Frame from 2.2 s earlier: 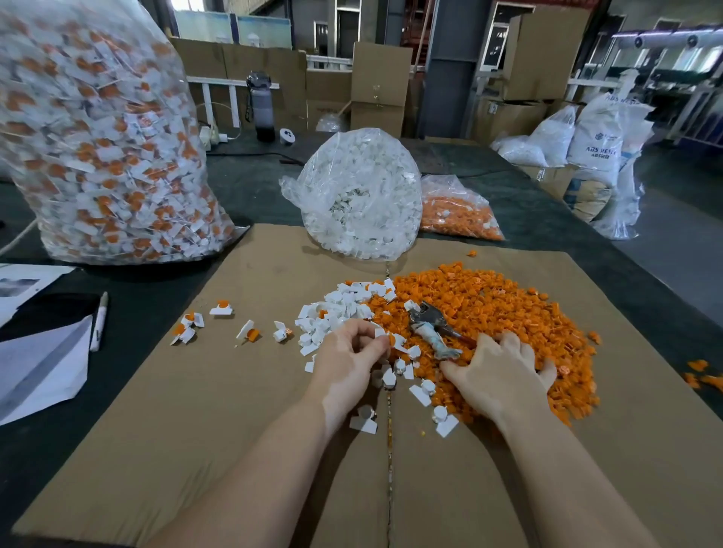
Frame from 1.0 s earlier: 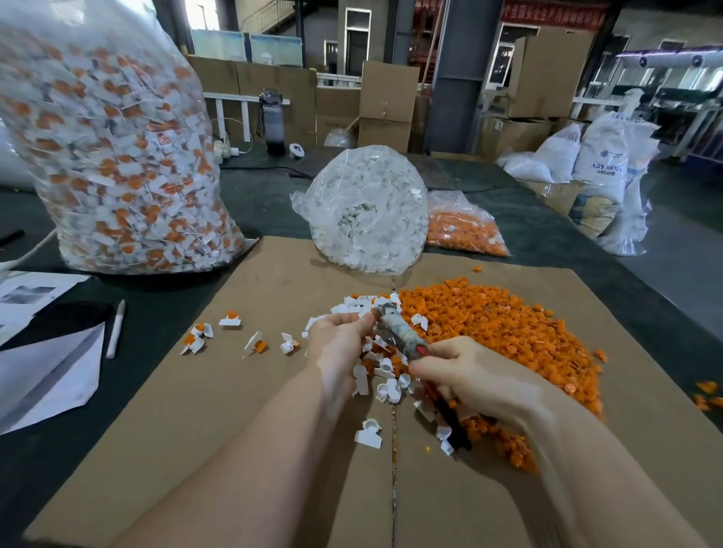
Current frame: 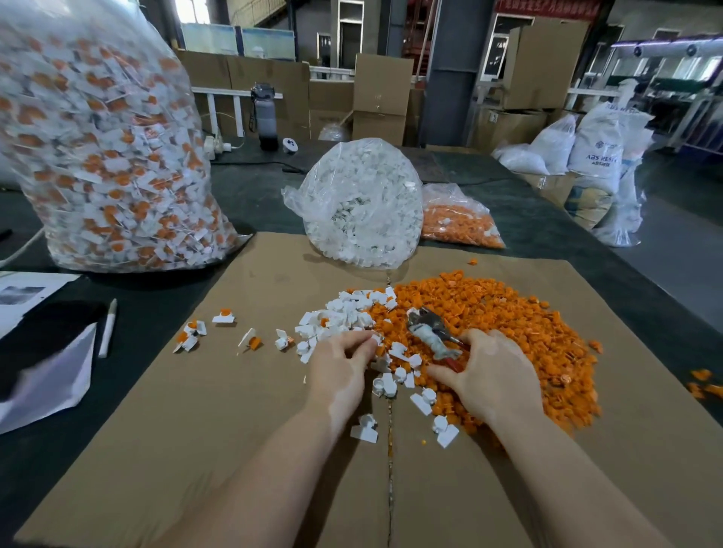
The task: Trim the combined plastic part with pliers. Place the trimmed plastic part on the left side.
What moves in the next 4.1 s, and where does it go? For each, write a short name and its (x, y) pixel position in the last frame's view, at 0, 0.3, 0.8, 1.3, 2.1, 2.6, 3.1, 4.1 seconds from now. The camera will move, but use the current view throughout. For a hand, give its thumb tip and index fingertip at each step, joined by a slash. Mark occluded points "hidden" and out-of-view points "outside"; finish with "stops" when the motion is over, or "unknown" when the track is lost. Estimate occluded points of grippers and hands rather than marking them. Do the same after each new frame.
combined white and orange plastic part: (374, 339) (377, 342) (383, 358) (378, 355) (252, 330) (235, 327) stops
white plastic part: (365, 429) (365, 429) (365, 429) (365, 429) (365, 429) (369, 423) (381, 359) (386, 362)
left hand: (373, 334)/(374, 326) (373, 339)/(382, 332) (393, 369)/(395, 340) (386, 359)/(388, 336) (263, 328)/(259, 314) (380, 428)/(380, 406) (393, 360)/(383, 355) (389, 363)/(385, 352)
right hand: (421, 358)/(459, 332) (411, 355)/(418, 323) (395, 364)/(390, 357) (395, 360)/(395, 358) (403, 366)/(401, 366) (410, 369)/(405, 361) (489, 332)/(481, 321) (424, 332)/(419, 334)

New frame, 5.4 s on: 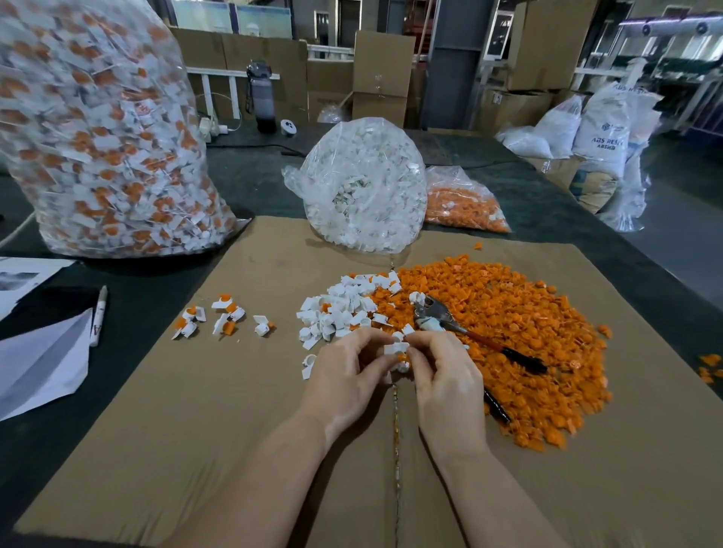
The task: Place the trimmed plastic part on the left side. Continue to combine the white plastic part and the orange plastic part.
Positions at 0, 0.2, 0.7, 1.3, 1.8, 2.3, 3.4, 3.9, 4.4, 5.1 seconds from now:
pliers with red and black handles: (458, 341) (458, 341) (458, 341) (458, 341) (458, 341) (456, 341) (418, 337) (422, 341) (462, 341) (465, 345)
white plastic part: (395, 349) (394, 351) (390, 348) (386, 345) (386, 349) (378, 331) (371, 299) (373, 309) (379, 325) (387, 352)
orange plastic part: (403, 356) (400, 357) (395, 349) (391, 350) (392, 354) hidden hidden hidden hidden (388, 358)
left hand: (397, 353)/(401, 342) (398, 359)/(398, 349) (391, 344)/(395, 339) (382, 342)/(390, 338) (384, 346)/(390, 340) (383, 333)/(383, 333) (367, 301)/(366, 307) (370, 306)/(372, 310) (371, 330)/(379, 317) (397, 364)/(399, 336)
right hand: (412, 349)/(408, 340) (409, 352)/(404, 341) (402, 355)/(405, 359) (386, 357)/(392, 348) (388, 360)/(386, 342) (452, 342)/(472, 334) (414, 326)/(415, 358) (403, 328)/(426, 360) (445, 348)/(476, 323) (404, 357)/(401, 349)

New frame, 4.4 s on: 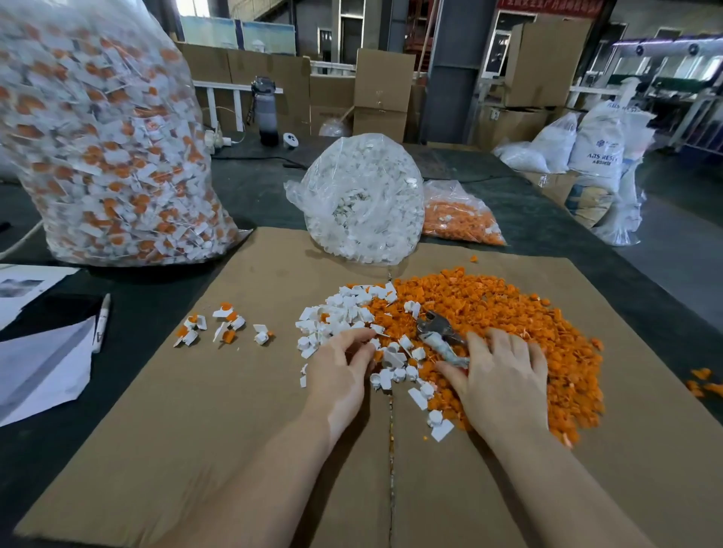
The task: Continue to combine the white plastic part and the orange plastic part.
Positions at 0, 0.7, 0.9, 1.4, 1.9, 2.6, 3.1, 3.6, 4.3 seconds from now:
white plastic part: (375, 336) (383, 362) (381, 366) (382, 367) (380, 365) (262, 321) stops
left hand: (367, 340)/(376, 328) (393, 374)/(395, 346) (393, 378)/(396, 352) (393, 377)/(392, 353) (392, 377)/(394, 352) (272, 328)/(276, 323) (381, 360)/(384, 349) (391, 372)/(395, 353) (387, 372)/(396, 356)
right hand: (439, 359)/(470, 335) (400, 367)/(396, 359) (394, 373)/(392, 367) (398, 369)/(395, 365) (393, 372)/(390, 368) (415, 365)/(412, 363) (438, 376)/(429, 366) (420, 379)/(424, 381) (429, 369)/(419, 352)

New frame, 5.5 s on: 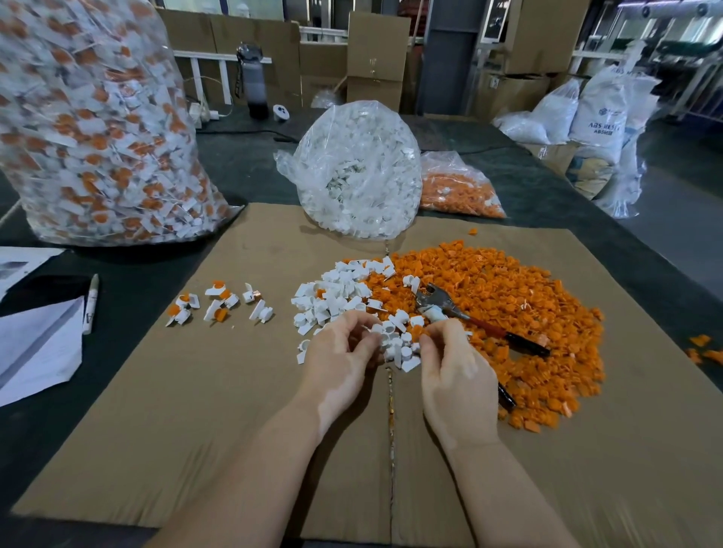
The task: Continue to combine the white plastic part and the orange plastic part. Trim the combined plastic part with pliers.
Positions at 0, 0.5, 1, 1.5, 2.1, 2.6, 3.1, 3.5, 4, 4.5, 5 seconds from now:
pliers with red and black handles: (459, 328) (459, 328) (459, 328) (459, 328) (459, 328) (459, 328) (459, 328) (457, 329) (445, 310) (419, 338) (418, 341)
white plastic part: (378, 330) (388, 337) (389, 336) (389, 335) (396, 349) (388, 340) (389, 340) (384, 330) (374, 305) (365, 300) (368, 303)
orange plastic part: hidden (413, 337) (400, 342) (399, 340) (399, 352) (393, 344) (397, 346) hidden hidden hidden hidden
left hand: (377, 329)/(380, 320) (391, 338)/(393, 330) (392, 341)/(397, 334) (391, 341)/(394, 332) (396, 352)/(398, 355) (382, 341)/(391, 329) (393, 339)/(396, 331) (391, 333)/(390, 325) (379, 307)/(376, 302) (362, 302)/(359, 298) (367, 307)/(366, 302)
right hand: (424, 339)/(427, 342) (416, 339)/(409, 340) (411, 340)/(403, 347) (408, 340)/(403, 345) (402, 358)/(414, 373) (394, 351)/(393, 324) (394, 351)/(390, 328) (462, 342)/(482, 327) (435, 311)/(447, 333) (413, 344)/(419, 368) (397, 339)/(423, 364)

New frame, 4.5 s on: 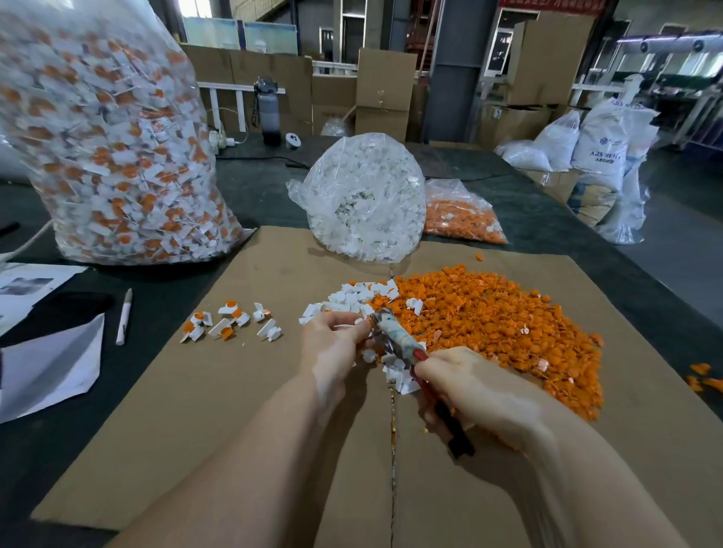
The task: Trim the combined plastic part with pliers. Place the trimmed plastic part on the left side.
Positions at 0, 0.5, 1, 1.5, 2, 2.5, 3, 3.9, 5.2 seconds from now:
pliers with red and black handles: (419, 358) (419, 362) (458, 352) stops
white plastic part: (369, 321) (371, 325) (379, 342) (387, 359) (390, 358) (257, 327) (250, 330) stops
orange plastic part: hidden hidden hidden hidden (390, 359) (315, 343) (250, 329) stops
white plastic part: hidden hidden hidden hidden hidden (368, 390) (374, 373) (389, 361) (389, 358)
left hand: (366, 322)/(363, 319) (371, 328)/(370, 323) (373, 342)/(384, 330) (382, 357)/(394, 349) (394, 364)/(401, 349) (265, 323)/(267, 313) (381, 373)/(381, 359) (390, 358)/(396, 330) (390, 359)/(392, 360)
right hand: (414, 365)/(419, 388) (399, 359)/(423, 384) (446, 362)/(482, 338) (396, 371)/(393, 365) (401, 364)/(401, 363) (417, 369)/(416, 368) (442, 379)/(436, 373) (419, 373)/(424, 360) (415, 361)/(411, 361)

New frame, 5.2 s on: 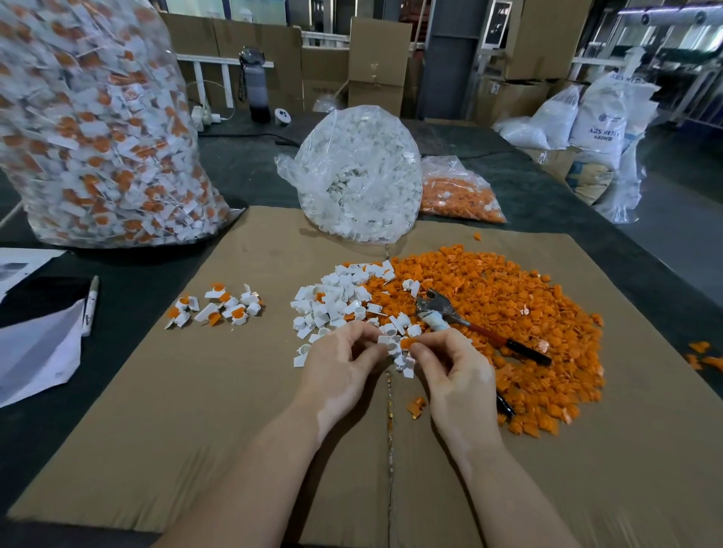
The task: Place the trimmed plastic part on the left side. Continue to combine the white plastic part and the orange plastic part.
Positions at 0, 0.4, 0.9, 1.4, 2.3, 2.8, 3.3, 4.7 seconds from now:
pliers with red and black handles: (459, 333) (459, 333) (459, 333) (459, 333) (459, 333) (459, 333) (457, 335) (419, 342)
white plastic part: (385, 342) (390, 351) (389, 357) (392, 356) (387, 346) (387, 345) (384, 332) (369, 307)
orange plastic part: (407, 343) (397, 348) (395, 354) (399, 357) (391, 352) (393, 352) hidden hidden
left hand: (386, 343)/(388, 344) (387, 346)/(387, 350) (387, 354)/(386, 356) (392, 355)/(392, 358) (383, 345)/(384, 349) (389, 344)/(389, 349) (390, 338)/(386, 337) (368, 308)/(368, 314)
right hand: (413, 344)/(408, 344) (401, 356)/(410, 367) (399, 366)/(412, 379) (398, 363)/(413, 379) (387, 361)/(392, 335) (392, 358)/(389, 338) (452, 348)/(477, 333) (398, 340)/(424, 365)

